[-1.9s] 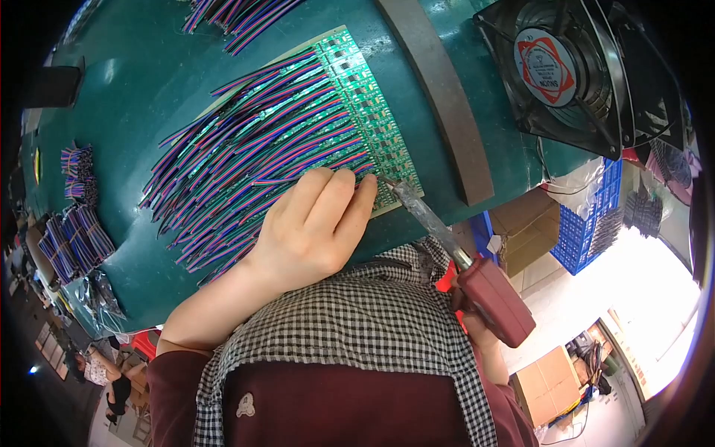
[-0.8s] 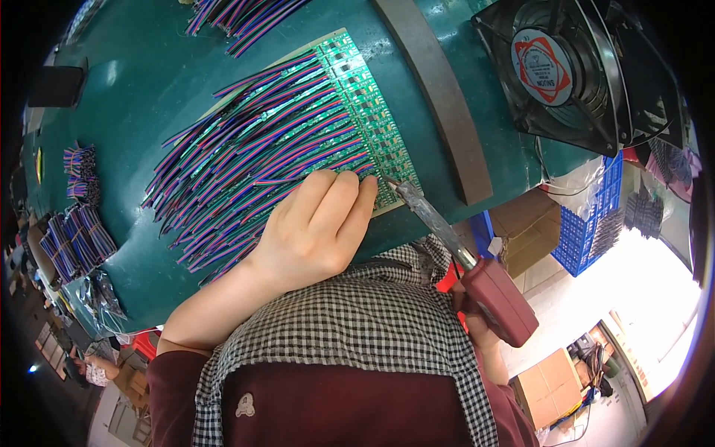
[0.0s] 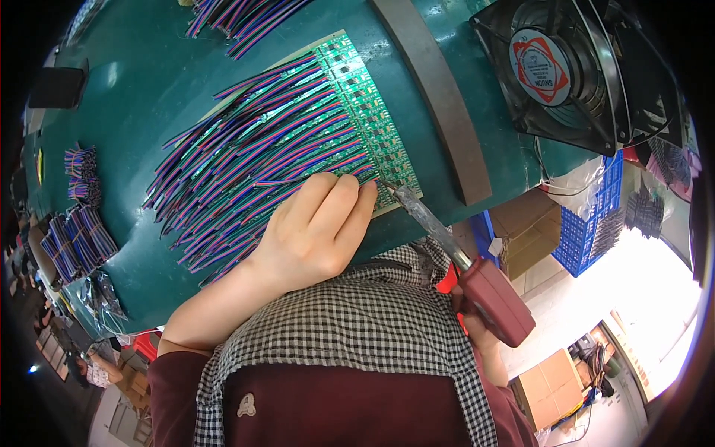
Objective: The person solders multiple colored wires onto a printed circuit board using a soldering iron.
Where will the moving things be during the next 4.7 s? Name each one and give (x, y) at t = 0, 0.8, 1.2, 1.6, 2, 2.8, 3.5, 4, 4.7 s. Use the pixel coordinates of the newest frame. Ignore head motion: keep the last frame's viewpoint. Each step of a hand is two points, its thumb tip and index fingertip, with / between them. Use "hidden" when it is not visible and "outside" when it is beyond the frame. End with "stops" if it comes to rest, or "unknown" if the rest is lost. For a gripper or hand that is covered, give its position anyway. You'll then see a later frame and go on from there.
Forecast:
red soldering gun: (483, 291) (484, 291) (495, 293) (610, 294) (616, 287) (592, 327) (592, 327) (595, 325) (536, 308)
multicolored ribbon wire: hidden hidden hidden hidden hidden hidden outside outside (379, 187)
left hand: (349, 207)/(364, 184) (350, 207)/(364, 184) (348, 208)/(364, 184) (341, 205)/(364, 180) (302, 75)/(306, 49) (294, 5)/outside outside outside (362, 219)/(384, 193)
right hand: (447, 320)/(468, 276) (446, 320)/(468, 277) (449, 317)/(471, 276) (587, 265)/(598, 243) (605, 282)/(607, 258) (571, 327)/(583, 293) (572, 329)/(584, 295) (575, 328)/(591, 296) (516, 340)/(509, 286)

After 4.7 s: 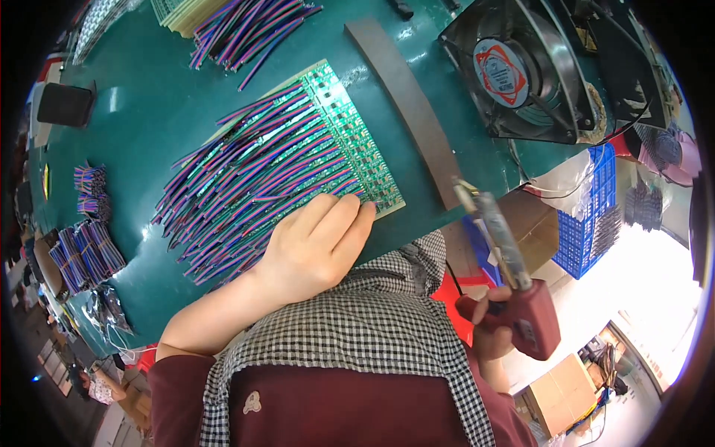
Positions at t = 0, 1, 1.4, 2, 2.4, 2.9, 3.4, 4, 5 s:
red soldering gun: (528, 306) (479, 296) (488, 298) (481, 299) (479, 300) (479, 301) (481, 301) (480, 302) (489, 300)
right hand: (509, 338)/(501, 288) (447, 327)/(467, 283) (447, 330)/(467, 286) (450, 328)/(470, 286) (450, 330)/(469, 287) (449, 330)/(468, 288) (448, 331)/(465, 290) (446, 332)/(465, 290) (451, 330)/(472, 288)

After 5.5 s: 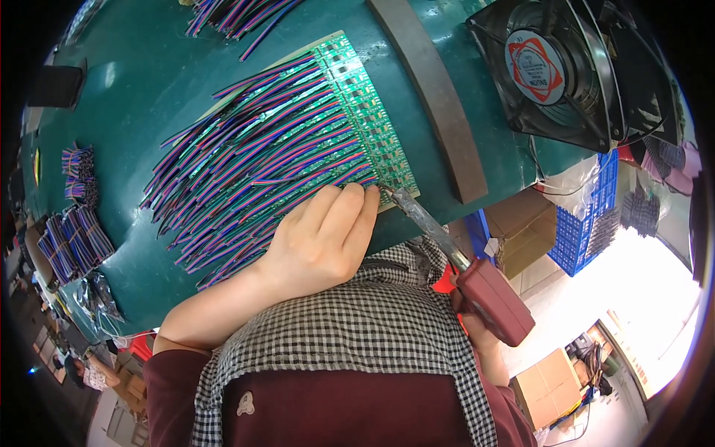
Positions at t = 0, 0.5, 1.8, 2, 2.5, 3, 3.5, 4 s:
red soldering gun: (481, 291) (504, 293) (498, 302) (492, 300) stops
left hand: (352, 215)/(368, 185) (354, 214)/(364, 190) (355, 227)/(371, 201) stops
right hand: (449, 318)/(471, 273) (455, 298)/(476, 276) (469, 335)/(472, 292) (454, 330)/(473, 286) (448, 329)/(468, 285) (450, 329)/(470, 287) (443, 325)/(474, 278) (450, 329)/(467, 288)

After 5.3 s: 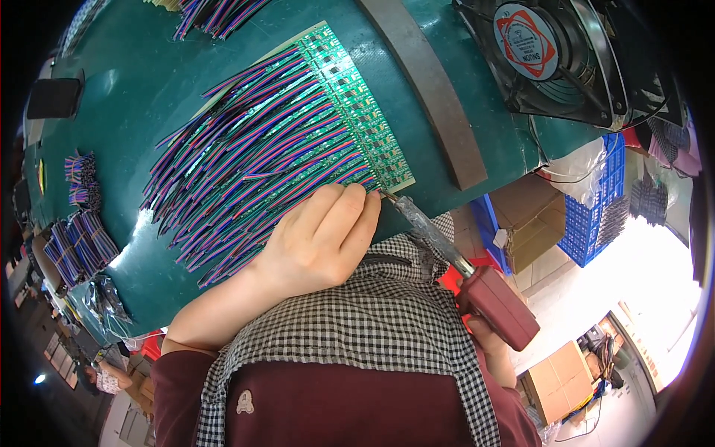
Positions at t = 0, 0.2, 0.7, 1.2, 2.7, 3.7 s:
red soldering gun: (486, 296) (492, 294) (486, 296) (491, 294) (628, 267) (636, 298)
green circuit board with wires: (284, 151) (284, 151) (284, 151) (284, 151) (269, 191) (100, 85)
left hand: (353, 211)/(372, 193) (355, 211)/(370, 193) (356, 209)/(371, 195) (357, 212)/(371, 194) (349, 267)/(332, 182) (135, 74)/(125, 52)
right hand: (452, 322)/(481, 276) (454, 323)/(478, 275) (453, 321)/(479, 275) (454, 324)/(475, 279) (621, 265)/(618, 236) (623, 295)/(642, 280)

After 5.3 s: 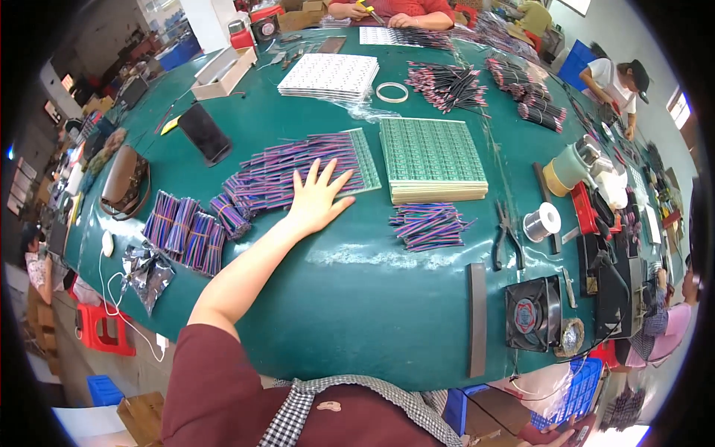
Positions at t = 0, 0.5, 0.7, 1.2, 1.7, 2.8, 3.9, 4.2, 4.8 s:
red soldering gun: (564, 434) (570, 442) (570, 439) (587, 432) (581, 439) (492, 416) (498, 404) (513, 446) (495, 429)
bare green circuit board: (431, 151) (431, 151) (431, 151) (431, 151) (435, 156) (409, 328) (421, 331) stops
left hand: (350, 207)/(346, 174) (281, 174)/(267, 150) (259, 171)/(246, 155) (283, 148)/(267, 124) (417, 151)/(402, 115) (388, 288)/(392, 272) (423, 366)/(450, 328) (447, 280)/(450, 241) (382, 268)/(392, 262)
right hand: (570, 433)/(573, 432) (574, 435)/(584, 438) (577, 430)/(585, 431) (587, 418)/(592, 417) (584, 429)/(589, 427) (465, 390)/(507, 414) (473, 386)/(516, 402) (493, 427)/(518, 425) (464, 442)/(478, 413)

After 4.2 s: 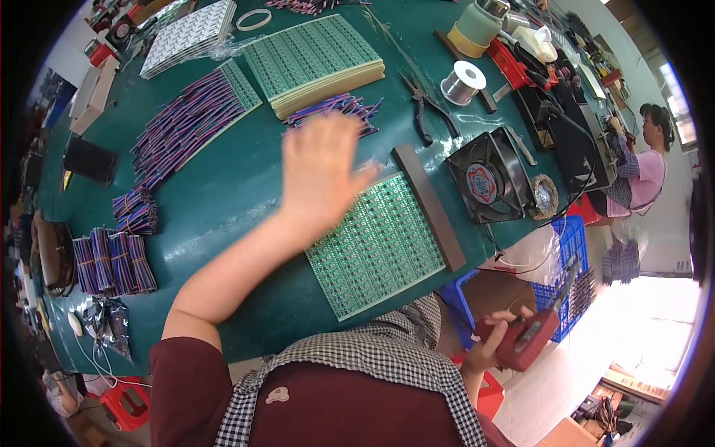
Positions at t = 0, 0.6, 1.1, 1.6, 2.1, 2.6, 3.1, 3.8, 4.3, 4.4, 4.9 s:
red soldering gun: (531, 333) (502, 323) (421, 287) (411, 282) (413, 287) (418, 295) (437, 299) (427, 300) stops
left hand: (372, 175)/(357, 130) (294, 191)/(302, 180) (278, 252)/(289, 231) (281, 249)/(289, 231) stops
right hand: (499, 318)/(525, 308) (473, 350)/(476, 310) (393, 324)/(402, 276) (388, 320)/(391, 280) (389, 327)/(395, 281) (390, 332)/(393, 300) (396, 338)/(399, 308) (392, 340)/(404, 301) (396, 341)/(396, 310) (396, 337)/(399, 304) (398, 340)/(395, 309)

